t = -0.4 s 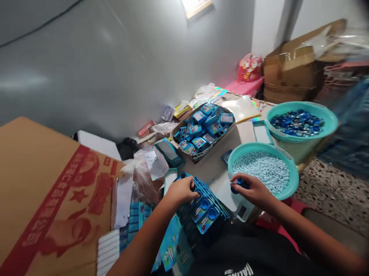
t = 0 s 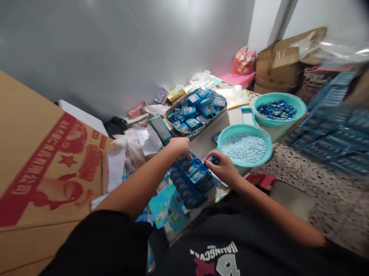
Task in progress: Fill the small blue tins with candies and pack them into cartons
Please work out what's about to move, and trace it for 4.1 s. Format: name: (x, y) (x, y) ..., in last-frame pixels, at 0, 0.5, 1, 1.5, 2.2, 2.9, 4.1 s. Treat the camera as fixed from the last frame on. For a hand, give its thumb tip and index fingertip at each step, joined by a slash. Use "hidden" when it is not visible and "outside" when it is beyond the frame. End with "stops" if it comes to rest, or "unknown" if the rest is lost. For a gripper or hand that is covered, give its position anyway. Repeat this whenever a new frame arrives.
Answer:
handful of shiny blue round pieces: (213, 160) (199, 145) (187, 146) (183, 145) (183, 144) (187, 146) (179, 137)
left hand: (194, 160)/(188, 152) (189, 152)/(189, 150) (185, 154)/(183, 156) (184, 160)/(177, 158) (185, 158)/(180, 158) (185, 150)/(187, 148) (174, 148)/(170, 141)
right hand: (207, 158)/(207, 159) (190, 149)/(193, 150) (186, 153)/(186, 151) (187, 154)/(186, 150) (187, 154)/(185, 148) (180, 136)/(186, 146) (170, 128)/(175, 140)

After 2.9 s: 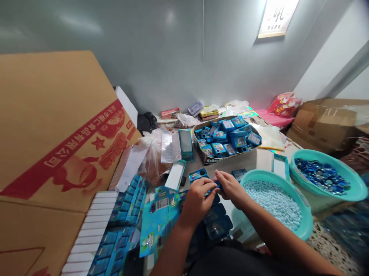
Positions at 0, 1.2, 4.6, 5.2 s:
handful of shiny blue round pieces: (219, 185) (212, 170) (280, 191) (271, 200)
stack of small blue tins: (212, 209) (212, 209) (207, 195) (209, 197)
left hand: (216, 189)/(218, 187) (203, 180)/(202, 170) (228, 243)/(230, 217) (223, 237)/(202, 204)
right hand: (215, 170)/(215, 182) (208, 157)/(205, 168) (271, 185)/(282, 193) (262, 186)/(260, 193)

